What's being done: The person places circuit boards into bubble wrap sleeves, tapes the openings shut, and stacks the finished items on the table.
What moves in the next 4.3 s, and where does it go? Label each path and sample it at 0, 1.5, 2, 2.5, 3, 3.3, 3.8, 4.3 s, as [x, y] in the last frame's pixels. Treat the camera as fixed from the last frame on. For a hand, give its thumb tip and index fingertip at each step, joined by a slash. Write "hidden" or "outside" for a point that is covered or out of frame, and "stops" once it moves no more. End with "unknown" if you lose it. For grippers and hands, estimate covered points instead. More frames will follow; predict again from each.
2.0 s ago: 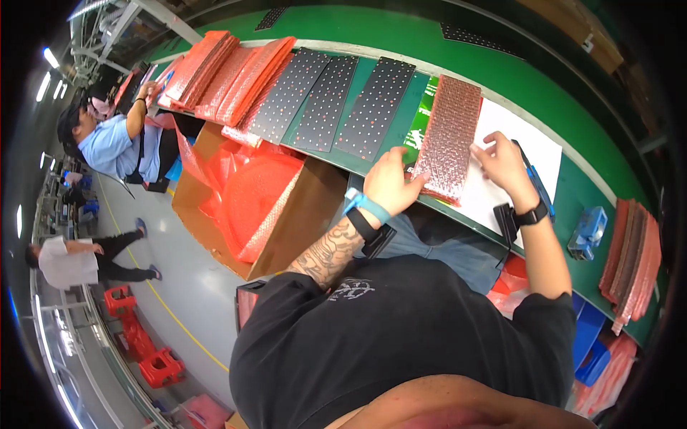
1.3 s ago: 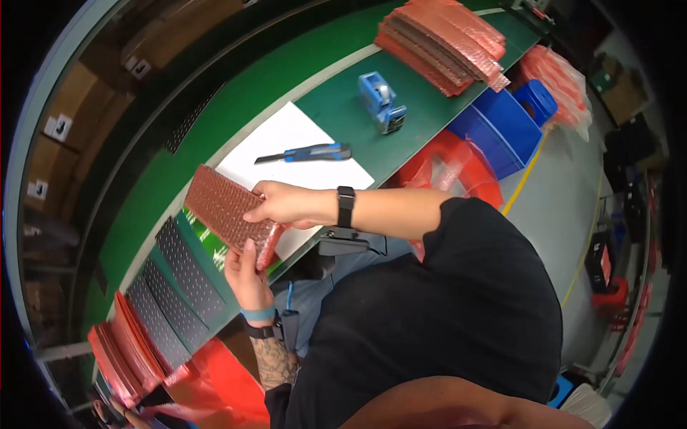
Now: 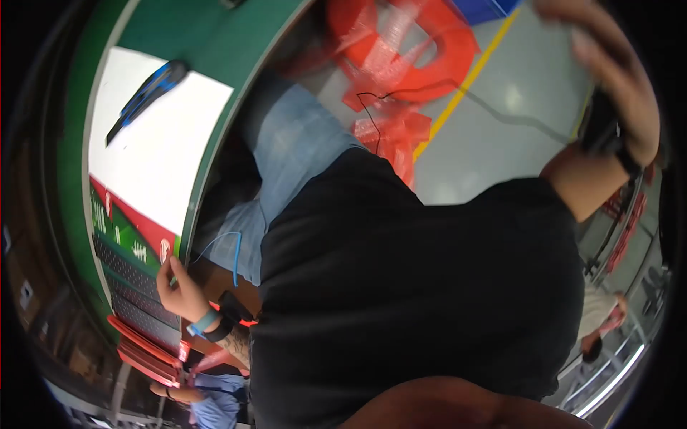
long pink bubble wrap strip: [381, 48] [400, 32] [474, 57] [577, 131] [397, 130] [270, 115] [197, 179] [209, 169]
blue utility knife: [148, 97] [148, 97] [148, 97] [148, 97] [148, 97] [148, 97] [148, 97] [168, 26]
left hand: [174, 256]/[170, 254] [228, 169]/[224, 173] [437, 62]/[436, 18] [365, 37]/[368, 25] [204, 248]/[197, 242] [133, 313]/[121, 307] [139, 288]/[116, 297] [143, 223]/[129, 218]
right hand: [578, 76]/[561, 45] outside [582, 183]/[590, 111] [644, 271]/[651, 279] [639, 197]/[642, 200] [540, 111]/[543, 112] [181, 79]/[161, 63] [199, 42]/[199, 19]

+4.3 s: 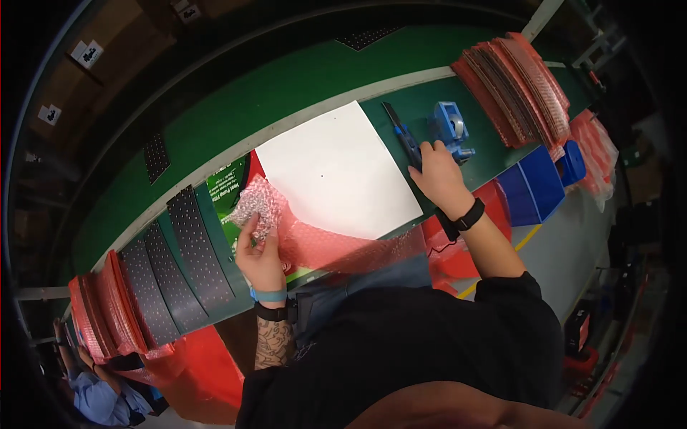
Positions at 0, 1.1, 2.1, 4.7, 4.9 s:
long pink bubble wrap strip: [311, 238] [280, 223] [222, 185] [469, 265] [462, 263]
black circuit board: [367, 38] [345, 26] [281, 242] hidden [523, 128]
left hand: [270, 232]/[253, 217] [244, 223]/[226, 215] [225, 212]/[223, 205] [400, 206]/[488, 105] [529, 262]/[593, 183]
right hand: [412, 165]/[420, 151] [373, 17]/[368, 19] [354, 236]/[346, 227] unknown

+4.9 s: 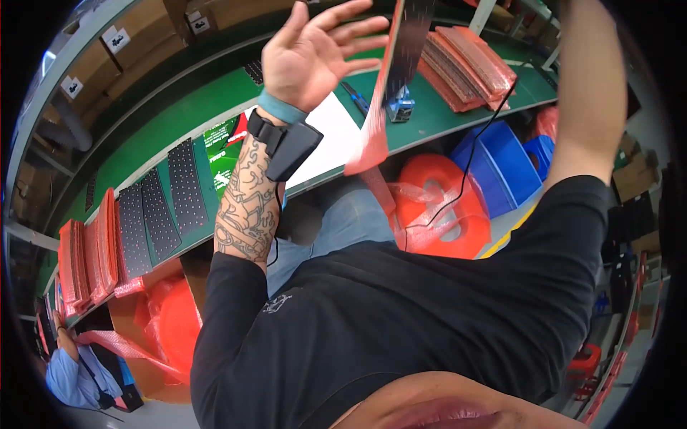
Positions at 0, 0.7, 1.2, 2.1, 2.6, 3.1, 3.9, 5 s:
long pink bubble wrap strip: [375, 123] [314, 90] [277, 147] [306, 203] [308, 213] [311, 215] [313, 216] [282, 155]
black circuit board: [408, 43] [339, 133] [355, 105] [274, 158] [275, 160] [278, 163] [283, 161] [267, 65]
left hand: [316, 6]/outside [304, 122]/[306, 117] [287, 170]/[286, 169] [276, 189]/[284, 187] [284, 200]/[289, 197] [284, 199]/[287, 195] [285, 200]/[287, 197] [257, 119]/[263, 116]

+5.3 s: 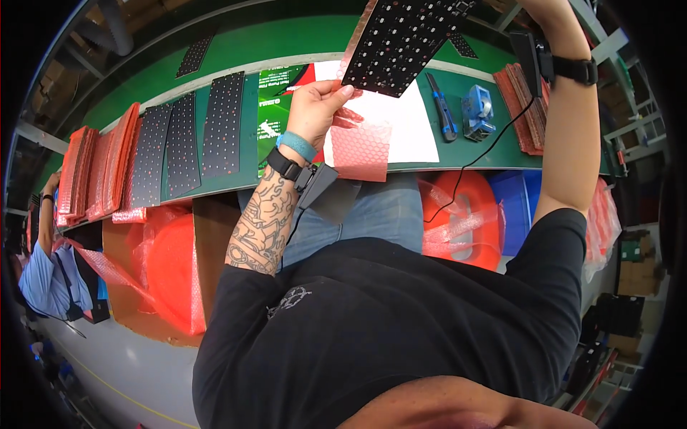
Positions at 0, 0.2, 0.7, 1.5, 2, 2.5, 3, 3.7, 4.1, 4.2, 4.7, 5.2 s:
long pink bubble wrap strip: [360, 148] [360, 141] [363, 133] [350, 108] [348, 106] [349, 108] [327, 106] [303, 118] [329, 111] [329, 110] [328, 114] [351, 183]
black circuit board: [463, 44] [463, 44] [463, 44] [463, 44] [463, 44] [463, 44] [463, 44] [475, 35] [477, 34] [472, 25] [373, 80] [332, 116]
left hand: [349, 87]/[355, 86] [351, 92]/[355, 92] [349, 89]/[356, 92] [322, 112]/[353, 113] [343, 132]/[351, 126] [346, 146]/[353, 135] [317, 148]/[319, 133] [303, 160]/[301, 148] [324, 159]/[322, 142] [328, 157]/[326, 138] [328, 156]/[323, 133] [327, 163]/[327, 140]
right hand: outside outside outside [366, 135]/[367, 129] [366, 146]/[367, 141] [371, 156]/[371, 149] [444, 20]/[445, 25] [470, 43]/[479, 48] [480, 50]/[477, 51] [488, 41]/[484, 42] [402, 81]/[399, 70] [352, 129]/[356, 112]

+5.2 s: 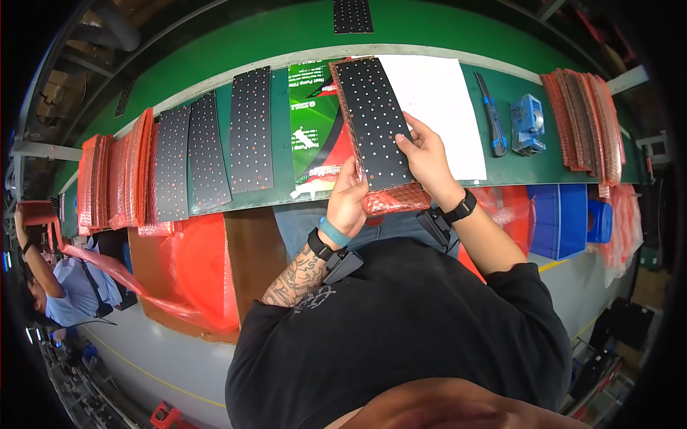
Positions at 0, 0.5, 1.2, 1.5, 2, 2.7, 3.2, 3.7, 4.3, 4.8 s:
long pink bubble wrap strip: [395, 199] [394, 199] [397, 206] [396, 215] [409, 154] [402, 134] [394, 142] [399, 145] [406, 218] [409, 220]
black circuit board: [375, 122] [374, 122] [372, 130] [379, 131] [415, 61] hidden hidden hidden hidden hidden
black circuit board: [352, 15] [352, 15] [352, 15] [352, 15] [352, 15] [352, 15] [352, 15] [455, 8] [408, 135] [398, 141]
left hand: [371, 177]/[370, 150] [365, 173]/[370, 154] [376, 178]/[368, 153] [379, 184]/[371, 156] [380, 118]/[386, 107] [378, 170]/[399, 163] [382, 197]/[392, 198] [382, 204]/[395, 200] [383, 200]/[396, 194] [379, 198]/[395, 190]
right hand: [397, 137]/[400, 115] [396, 137]/[401, 113] [350, 73]/[350, 60] [360, 67]/[359, 61] outside [405, 199]/[404, 156] [419, 79]/[418, 73] [460, 10]/[463, 15] [424, 154]/[421, 158] [415, 165]/[428, 173]

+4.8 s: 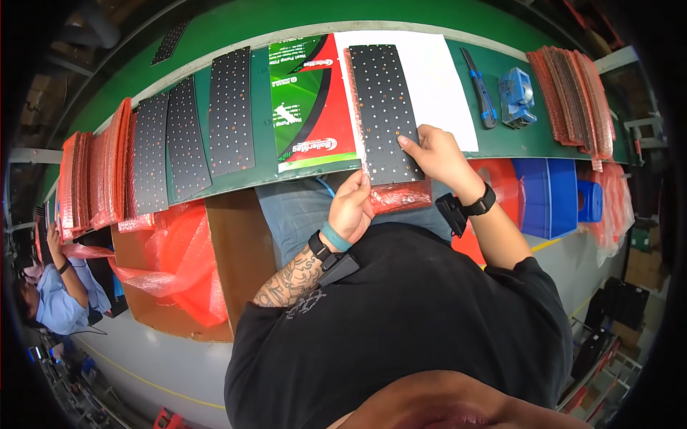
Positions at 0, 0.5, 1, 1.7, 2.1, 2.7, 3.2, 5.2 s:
long pink bubble wrap strip: [400, 196] [399, 198] [400, 200] [397, 194] [412, 141] [394, 103] [382, 119] [365, 122]
black circuit board: [385, 113] [385, 115] [385, 118] [405, 112] [429, 53] hidden hidden hidden
black circuit board: [170, 42] [170, 42] [170, 42] [170, 42] [170, 42] [170, 42] hidden outside
left hand: [367, 174]/[384, 165] [366, 175]/[384, 165] [375, 186]/[384, 172] [369, 184]/[376, 167] [376, 106]/[386, 87] [372, 123]/[394, 116] [368, 164]/[389, 159] [351, 180]/[362, 185]
right hand: [403, 138]/[417, 148] [400, 142]/[423, 150] [365, 60]/[366, 43] [394, 33]/[384, 23] unknown

